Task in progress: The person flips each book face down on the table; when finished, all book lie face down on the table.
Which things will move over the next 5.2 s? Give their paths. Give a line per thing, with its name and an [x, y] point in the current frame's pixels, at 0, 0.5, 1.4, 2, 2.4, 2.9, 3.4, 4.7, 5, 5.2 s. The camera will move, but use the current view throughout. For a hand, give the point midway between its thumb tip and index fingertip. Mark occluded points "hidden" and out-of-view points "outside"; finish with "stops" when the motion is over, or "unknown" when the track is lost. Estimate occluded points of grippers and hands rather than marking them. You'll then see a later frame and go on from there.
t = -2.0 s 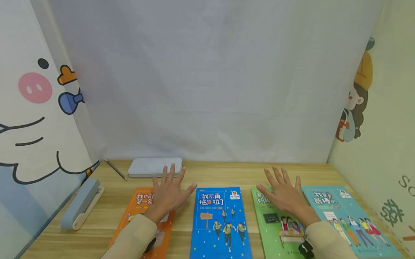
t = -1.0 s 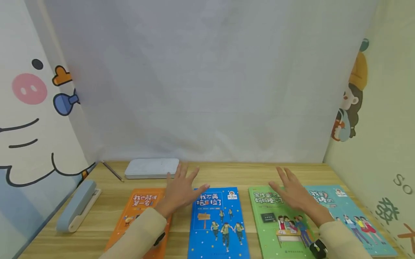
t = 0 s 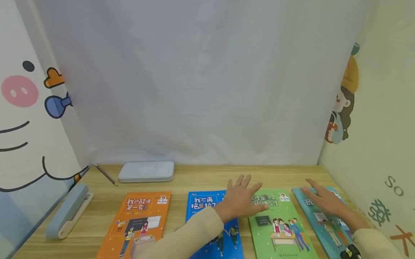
left hand: [258, 189] [275, 198] [303, 208] [311, 215] [316, 217] [324, 228] [325, 232] [325, 235] stops
right hand: [296, 180] [311, 180] [318, 184] [316, 186] [315, 186] [315, 186] [313, 186] [319, 186] [325, 183] [326, 182]

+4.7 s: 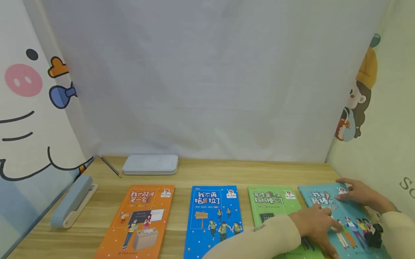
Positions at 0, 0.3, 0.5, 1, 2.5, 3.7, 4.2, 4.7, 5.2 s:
teal book: [340, 217] [343, 217] [345, 217] [346, 217] [347, 189] [343, 174] [347, 169] [351, 169] [344, 178]
left hand: [330, 234] [331, 235] [331, 236] [330, 237] [334, 217] [349, 202] [343, 190] [332, 179] [325, 175]
right hand: [326, 185] [333, 182] [334, 181] [334, 178] [346, 149] [367, 142] [370, 141] [367, 140] [361, 137]

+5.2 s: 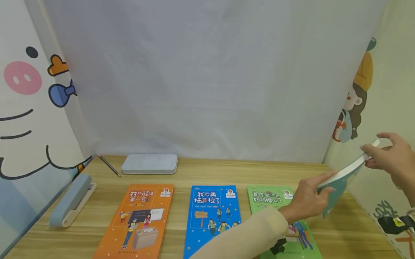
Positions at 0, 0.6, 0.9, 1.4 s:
left hand: [325, 176] [316, 168] stops
right hand: [360, 138] [356, 145] [351, 152] [348, 159]

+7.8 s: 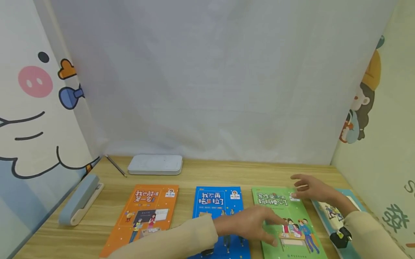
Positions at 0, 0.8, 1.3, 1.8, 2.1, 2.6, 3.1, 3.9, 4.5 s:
green book: [285, 219] [285, 219] [285, 219] [285, 219] [285, 219] [286, 218] [287, 218] [289, 216] [291, 209]
left hand: [276, 227] [269, 242] [269, 244] [269, 243] [269, 244] [268, 244] [268, 245] [269, 241] [276, 224]
right hand: [283, 183] [278, 185] [276, 183] [279, 185] [283, 188] [284, 189] [285, 188] [286, 180] [288, 171]

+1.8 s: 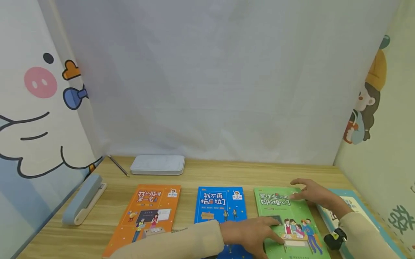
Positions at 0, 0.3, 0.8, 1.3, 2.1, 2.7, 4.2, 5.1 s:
green book: [288, 220] [288, 220] [289, 220] [290, 220] [292, 217] [294, 211] [286, 185] [290, 180]
left hand: [272, 245] [272, 245] [271, 246] [270, 246] [272, 242] [278, 225] [300, 212] [287, 193]
right hand: [282, 186] [286, 189] [287, 190] [288, 189] [289, 181] [292, 172] [302, 154] [303, 150]

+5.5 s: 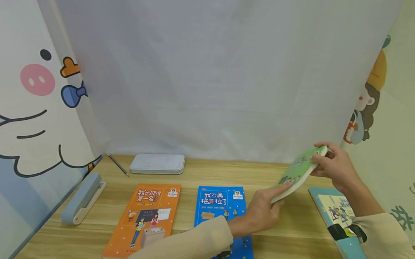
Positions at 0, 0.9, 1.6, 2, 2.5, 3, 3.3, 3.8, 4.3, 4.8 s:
green book: [296, 176] [291, 187] [293, 188] [290, 182] [288, 177] [291, 176] [291, 177] [292, 179] [292, 181] [288, 188]
left hand: [281, 188] [280, 184] [274, 180] [269, 174] [267, 170] [268, 169] [268, 170] [268, 171] [270, 168] [267, 176]
right hand: [303, 149] [299, 145] [305, 146] [304, 154] [304, 159] [303, 160] [303, 161] [305, 165] [305, 169] [299, 171]

